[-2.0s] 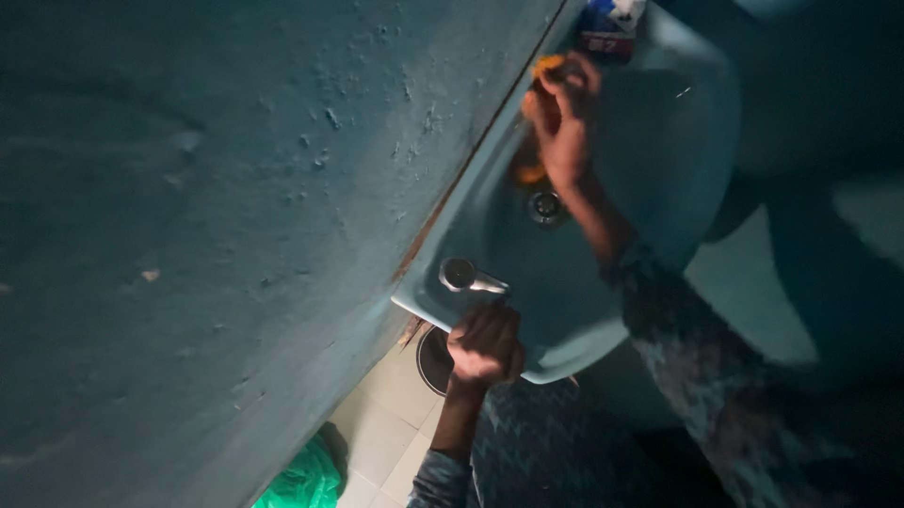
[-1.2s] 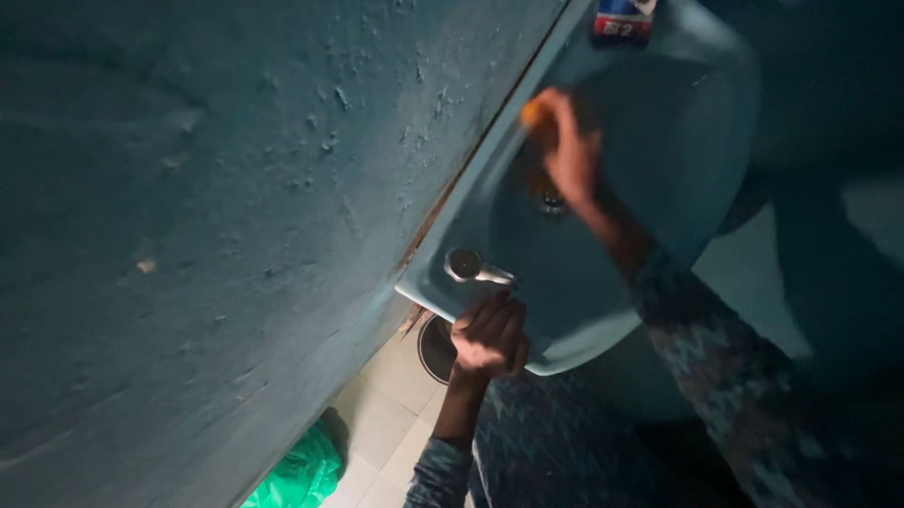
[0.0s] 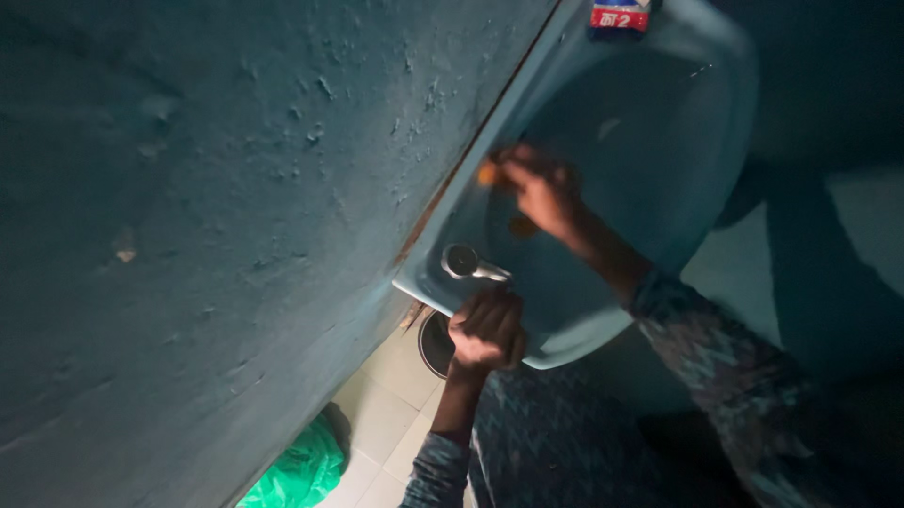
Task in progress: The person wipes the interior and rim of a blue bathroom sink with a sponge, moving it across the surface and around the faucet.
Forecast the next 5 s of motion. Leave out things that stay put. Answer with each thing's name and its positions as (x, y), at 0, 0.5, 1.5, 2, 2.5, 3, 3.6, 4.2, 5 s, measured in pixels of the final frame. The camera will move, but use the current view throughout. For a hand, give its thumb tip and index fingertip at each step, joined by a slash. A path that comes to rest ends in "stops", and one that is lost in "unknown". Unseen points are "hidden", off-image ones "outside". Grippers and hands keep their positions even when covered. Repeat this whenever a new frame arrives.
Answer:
orange scrubbing cloth: (501, 190) (518, 173) (526, 196) (508, 205) (513, 209) (538, 191) (614, 219) (636, 237) (658, 209)
left hand: (516, 323)/(518, 299) (518, 325)/(519, 303) (515, 320)/(518, 299) (517, 322)/(517, 297) (518, 324)/(519, 300) (518, 323)/(520, 301) (510, 321)/(515, 304) (512, 315)/(515, 300) (556, 317)/(550, 314)
right hand: (511, 183)/(493, 163) (532, 166)/(538, 136) (523, 151)/(536, 138) (518, 163)/(531, 154) (519, 158)/(525, 165) (512, 159)/(518, 151) (622, 193)/(632, 184) (627, 231)/(638, 222) (652, 207)/(650, 205)

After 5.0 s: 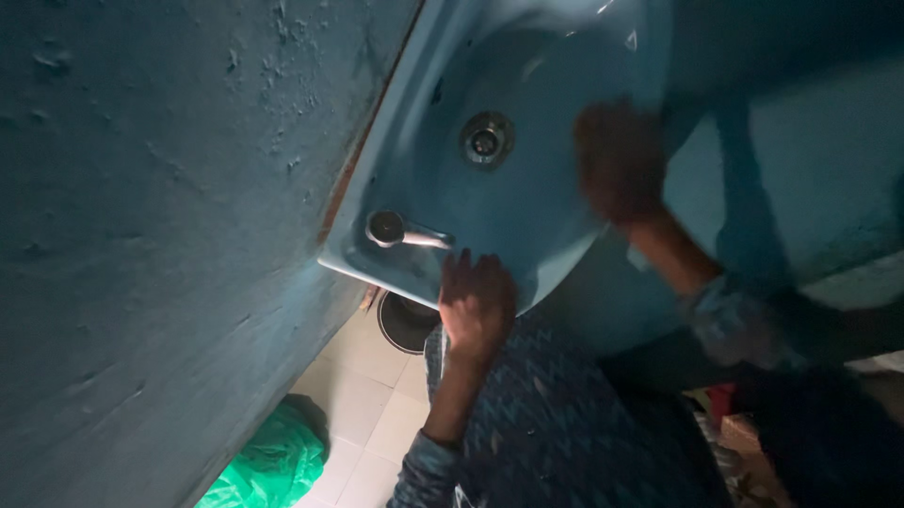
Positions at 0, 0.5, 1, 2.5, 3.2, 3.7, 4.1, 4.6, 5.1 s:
orange scrubbing cloth: (585, 135) (603, 121) (554, 216) (599, 155) (613, 84) (598, 142) (591, 126) (601, 121) (622, 51)
left hand: (503, 270)/(497, 268) (564, 282)/(509, 244) (566, 275)/(507, 240) (527, 262)/(515, 279) (519, 260)/(510, 275) (513, 260)/(505, 277) (514, 261)/(507, 277) (512, 261)/(506, 279) (516, 259)/(511, 271)
right hand: (578, 135)/(577, 134) (596, 106)/(613, 102) (555, 220)/(555, 204) (601, 174)/(599, 156) (615, 88)/(610, 75) (595, 155)/(599, 129) (578, 133)/(586, 141) (606, 136)/(600, 123) (626, 59)/(619, 42)

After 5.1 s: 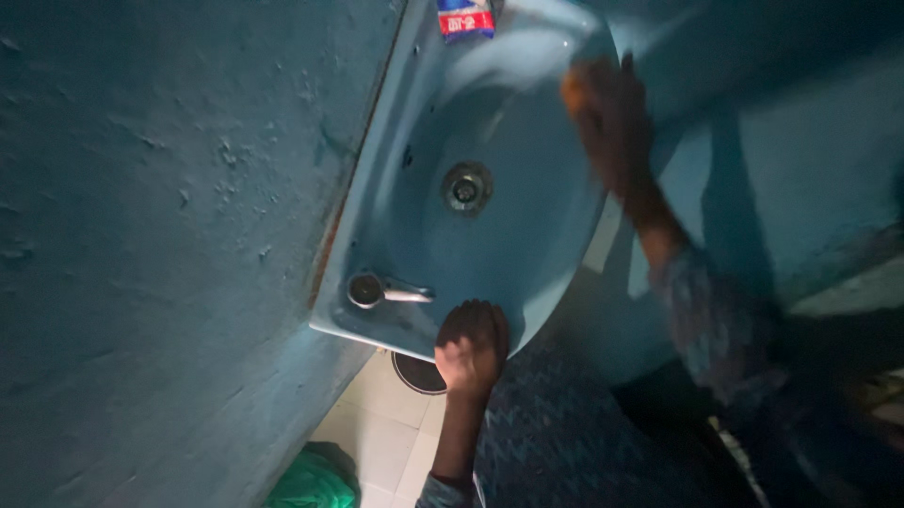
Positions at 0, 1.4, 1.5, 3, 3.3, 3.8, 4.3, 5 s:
orange scrubbing cloth: (576, 87) (516, 227) (522, 172) (505, 155) (515, 75) (544, 57) (482, 181) (519, 78)
left hand: (492, 302)/(490, 313) (490, 305)/(486, 318) (486, 302)/(479, 297) (480, 306)/(477, 319) (480, 306)/(475, 322) (483, 309)/(477, 316) (487, 309)/(483, 312) (474, 311)/(471, 328)
right hand: (581, 95)/(573, 79) (514, 237)/(522, 234) (522, 182)/(528, 177) (497, 173)/(507, 165) (518, 59)/(522, 52) (556, 49)/(559, 44) (470, 186)/(470, 174) (519, 98)/(523, 93)

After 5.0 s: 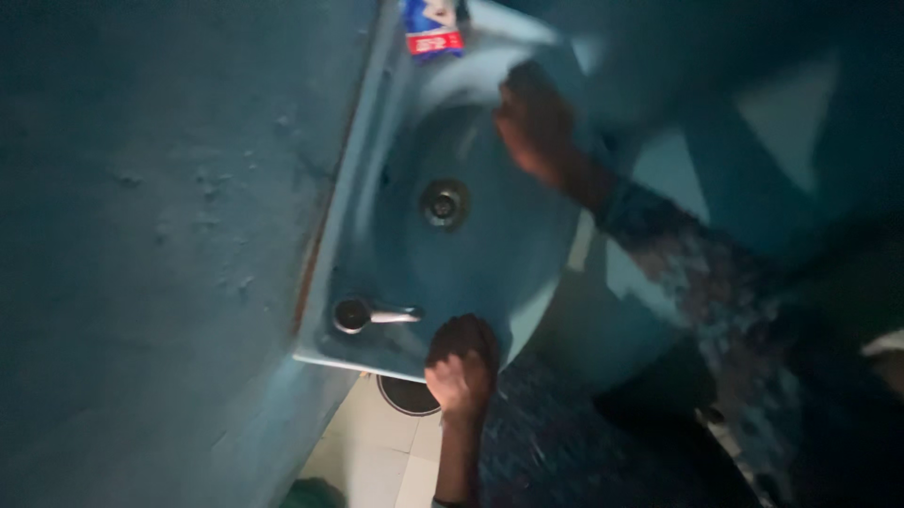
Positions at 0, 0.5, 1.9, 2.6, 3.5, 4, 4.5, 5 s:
orange scrubbing cloth: (506, 96) (565, 72) (580, 77) (562, 48) (571, 101) (577, 78) (581, 59) (572, 73)
left hand: (476, 323)/(474, 341) (480, 321)/(478, 334) (563, 292)/(519, 257) (566, 288)/(516, 253) stops
right hand: (506, 115)/(510, 110) (566, 86)/(574, 56) (582, 94)/(592, 67) (556, 63)/(582, 37) (579, 106)/(586, 79) (555, 175)/(562, 141) (577, 77)/(574, 89) (562, 97)/(575, 63)

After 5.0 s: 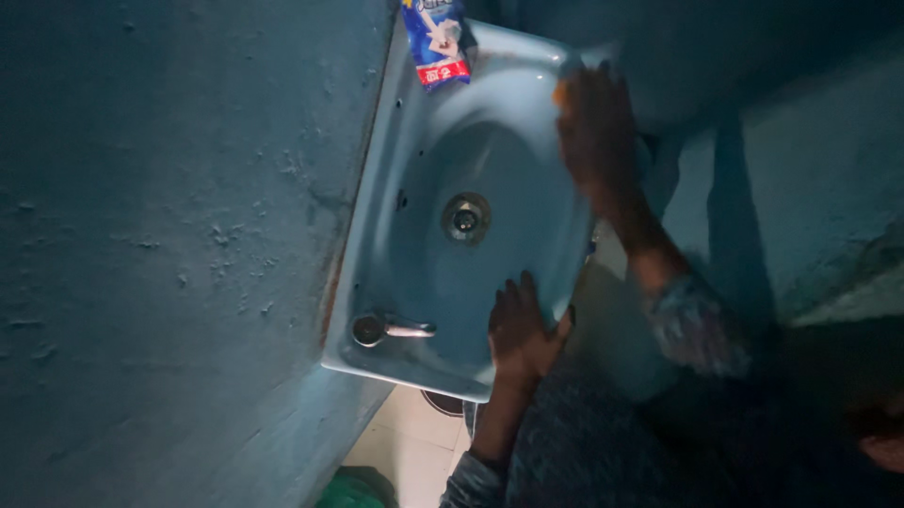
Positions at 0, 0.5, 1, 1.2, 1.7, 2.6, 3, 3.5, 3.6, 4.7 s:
orange scrubbing cloth: (562, 95) (556, 94) (553, 108) (557, 182) (544, 78) (555, 140) (545, 103) (540, 233) (548, 187) (551, 164)
left hand: (572, 306)/(520, 272) (572, 310)/(520, 275) (572, 307)/(521, 275) (573, 307)/(519, 274) (571, 310)/(519, 277) (572, 309)/(521, 276) (577, 305)/(521, 275) (569, 326)/(522, 285) (567, 331)/(518, 281) (532, 375)/(505, 315)
right hand: (555, 119)/(564, 85) (566, 113)/(569, 73) (563, 113)/(566, 94) (558, 200)/(557, 173) (559, 88)/(559, 57) (566, 155)/(566, 130) (560, 105)/(564, 72) (547, 240)/(544, 234) (556, 199)/(548, 192) (561, 172)/(558, 141)

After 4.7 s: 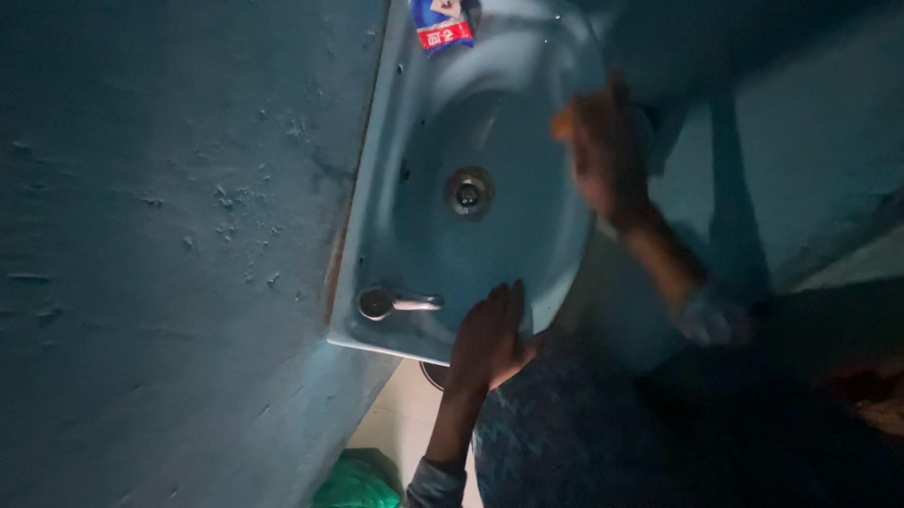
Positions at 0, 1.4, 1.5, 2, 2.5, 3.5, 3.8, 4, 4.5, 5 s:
orange scrubbing cloth: (564, 126) (540, 239) (537, 251) (558, 88) (540, 247) (551, 190) (547, 216) (562, 110) (545, 172) (558, 163)
left hand: (542, 341)/(514, 282) (543, 331)/(515, 275) (545, 335)/(520, 279) (543, 331)/(510, 282) (545, 320)/(517, 281) (535, 312)/(514, 282) stops
right hand: (573, 135)/(571, 101) (528, 237)/(545, 225) (527, 262)/(537, 252) (558, 86)/(557, 79) (541, 258)/(537, 241) (556, 205)/(553, 187) (551, 237)/(556, 202) (569, 123)/(570, 88) (544, 175)/(543, 184) (577, 176)/(558, 164)

